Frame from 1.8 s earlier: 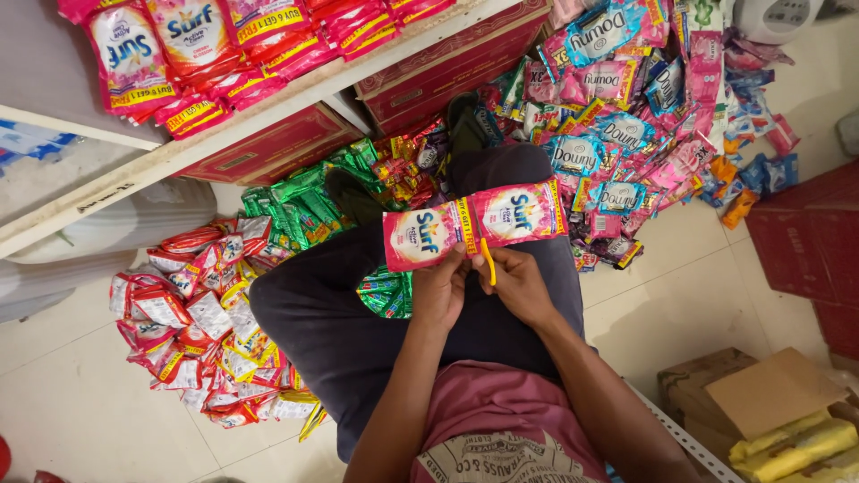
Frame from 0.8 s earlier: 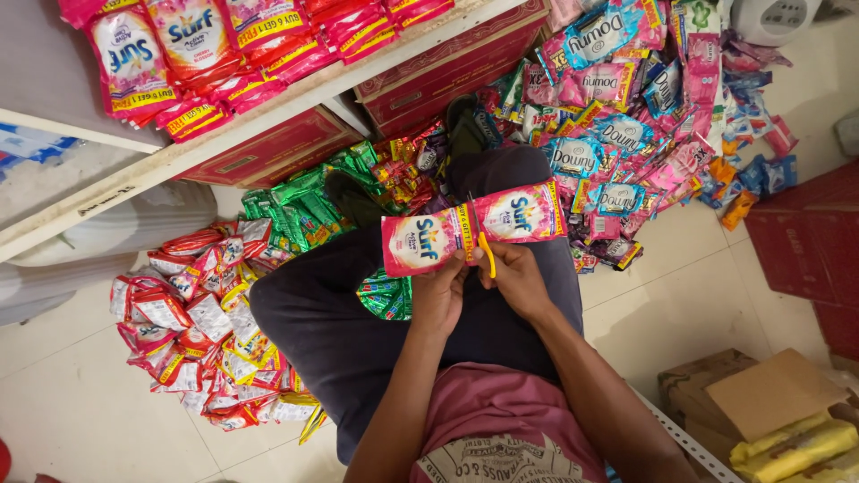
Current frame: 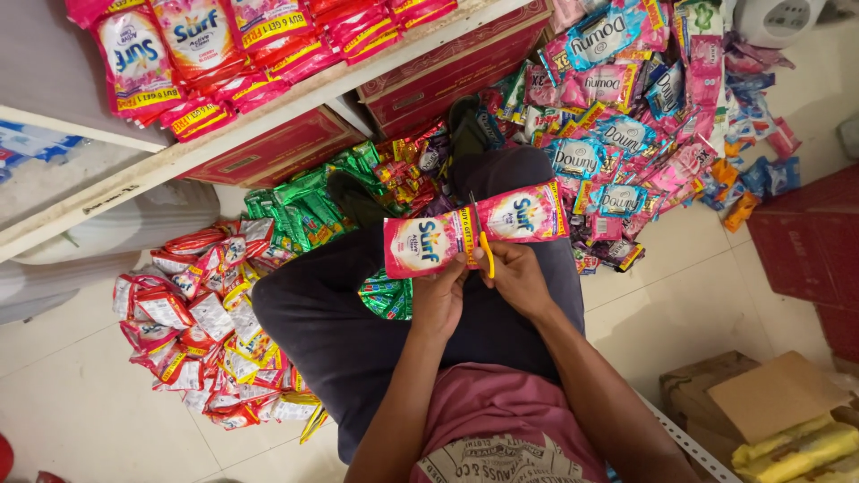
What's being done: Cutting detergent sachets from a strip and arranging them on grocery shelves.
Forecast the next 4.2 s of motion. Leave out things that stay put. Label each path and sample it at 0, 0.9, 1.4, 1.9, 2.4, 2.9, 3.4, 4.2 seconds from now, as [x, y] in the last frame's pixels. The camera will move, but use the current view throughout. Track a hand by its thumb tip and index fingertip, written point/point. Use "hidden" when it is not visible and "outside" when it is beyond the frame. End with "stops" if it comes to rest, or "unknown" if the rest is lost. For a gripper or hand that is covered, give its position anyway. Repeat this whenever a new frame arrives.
yellow-handled scissors: [483, 244] [474, 251] [473, 247] [469, 250] [599, 221] [569, 216] [594, 231] [516, 314]
pink Surf sachet: [428, 243] [329, 190] [189, 26] [200, 36] [208, 34] stops
short pink Surf sachet strip: [521, 216] [517, 219] [516, 218] [515, 219] [516, 204] [535, 239] [546, 242] [534, 231]
left hand: [460, 256]/[446, 238] [338, 198]/[331, 183] [196, 22]/outside [209, 15]/outside [478, 210]/[471, 203] [426, 240]/[436, 214] [463, 243]/[479, 227] [491, 258]/[486, 242]
right hand: [477, 251]/[474, 266] [466, 262]/[471, 279] [470, 259]/[463, 265] [463, 260]/[460, 267] [588, 215]/[584, 204] [561, 237]/[587, 198] [575, 247]/[602, 204] [509, 323]/[497, 328]

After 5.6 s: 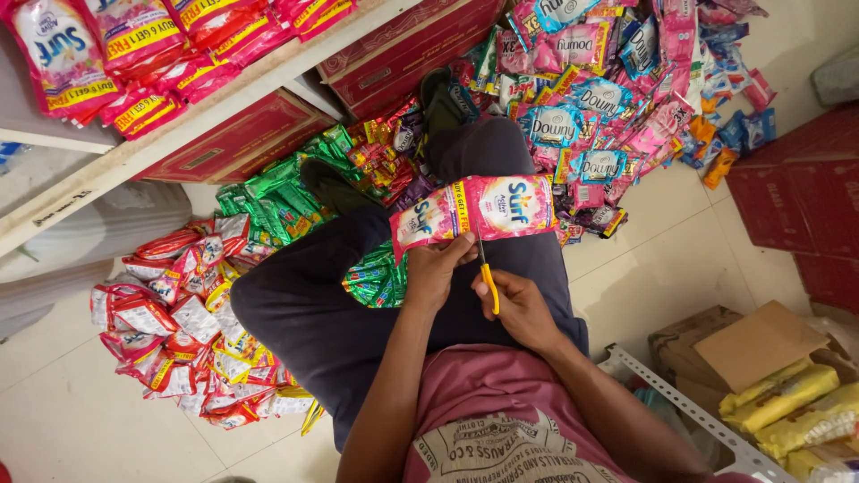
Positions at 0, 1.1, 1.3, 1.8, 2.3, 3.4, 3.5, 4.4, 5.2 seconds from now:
yellow-handled scissors: [486, 275] [485, 271] [485, 269] [485, 266] [484, 260] [484, 256] [484, 256] [483, 248] [483, 244]
right hand: [480, 286]/[474, 292] [479, 280]/[476, 292] [480, 278]/[474, 288] [478, 275]/[475, 287] [477, 268]/[481, 288] [476, 264]/[472, 275] [477, 262]/[473, 274] [475, 253]/[468, 265] [475, 248]/[477, 269]

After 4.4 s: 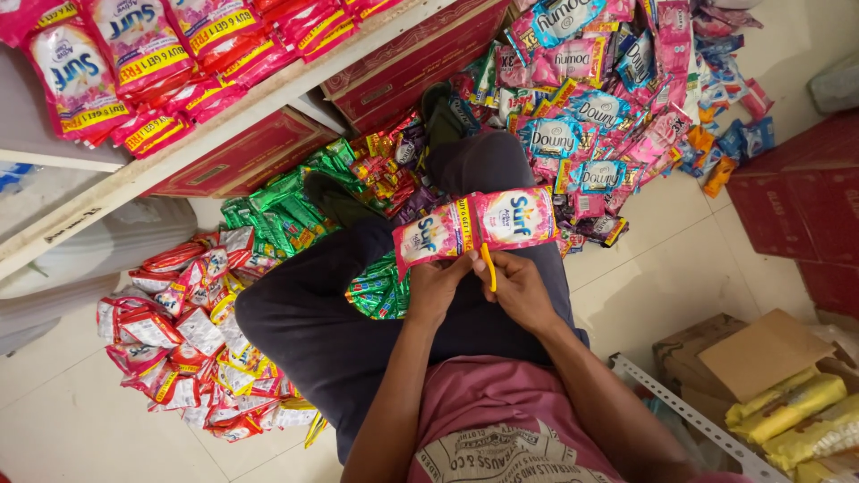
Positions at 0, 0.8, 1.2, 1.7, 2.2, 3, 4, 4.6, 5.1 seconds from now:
pink Surf sachet: [432, 235] [434, 237] [433, 237] [431, 238] [430, 241] [429, 244] [255, 233] [84, 99] [94, 89]
left hand: [474, 252]/[468, 236] [477, 257]/[471, 242] [472, 254]/[466, 236] [473, 255]/[468, 238] [473, 257]/[465, 238] [464, 266]/[457, 245] [243, 229]/[244, 217] [85, 88]/[50, 62] [78, 67]/[47, 42]
right hand: [478, 261]/[471, 273] [479, 257]/[480, 277] [477, 256]/[473, 272] [476, 254]/[473, 270] [475, 253]/[469, 265] [476, 254]/[475, 265] [468, 262]/[474, 230] unknown

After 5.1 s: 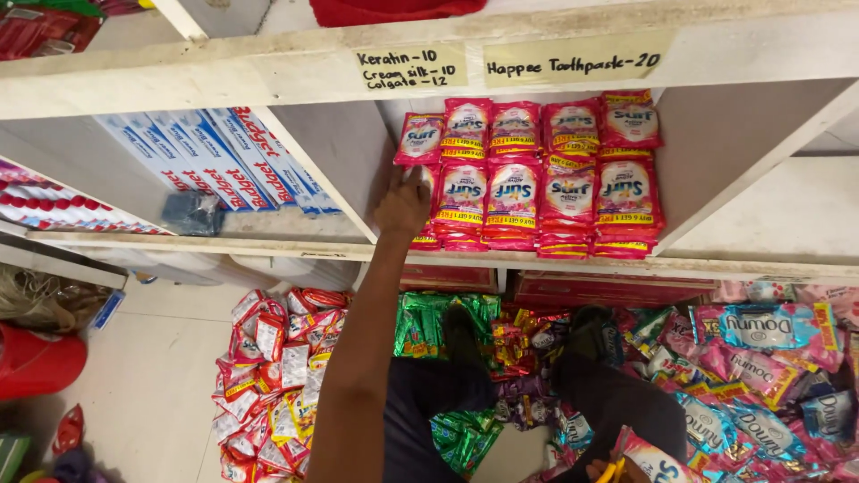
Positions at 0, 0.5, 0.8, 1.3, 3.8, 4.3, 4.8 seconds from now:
long pink Surf sachet strip: hidden hidden hidden hidden [267, 322] [267, 322] [265, 341]
left hand: [424, 187]/[418, 166] [558, 384]/[555, 376] outside/[630, 454] outside/[607, 475] [334, 426]/[328, 417] [320, 388]/[317, 399] [311, 348]/[303, 344]

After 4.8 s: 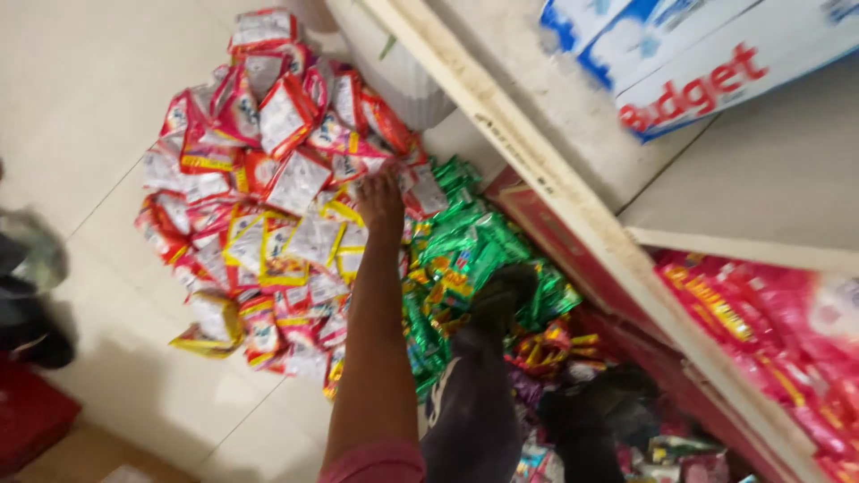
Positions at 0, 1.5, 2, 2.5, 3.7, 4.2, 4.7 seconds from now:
right hand: [649, 438]/[644, 449] outside outside unknown

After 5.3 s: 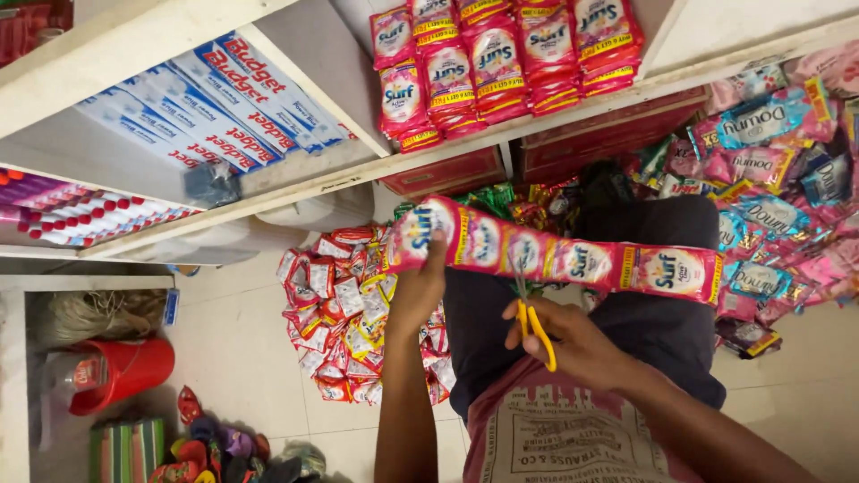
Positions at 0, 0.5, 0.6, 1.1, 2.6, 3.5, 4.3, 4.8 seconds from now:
yellow-handled scissors: [528, 315] [521, 339] [522, 339] [516, 325] [512, 313] stops
long pink Surf sachet strip: [550, 258] [554, 251] [557, 250] [559, 241] [555, 239] [559, 241] stops
left hand: [435, 237]/[439, 223] [455, 270]/[446, 224] [463, 269]/[449, 219] [444, 246]/[464, 208] [435, 246]/[474, 207] [442, 253]/[481, 216] [430, 259]/[480, 225] [425, 261]/[474, 222]
right hand: [525, 344]/[509, 319] [527, 379]/[497, 360] [529, 377]/[501, 358] [514, 354]/[500, 343] [505, 341]/[497, 333] [511, 338]/[503, 334] [507, 335]/[500, 332] [501, 336]/[501, 335]

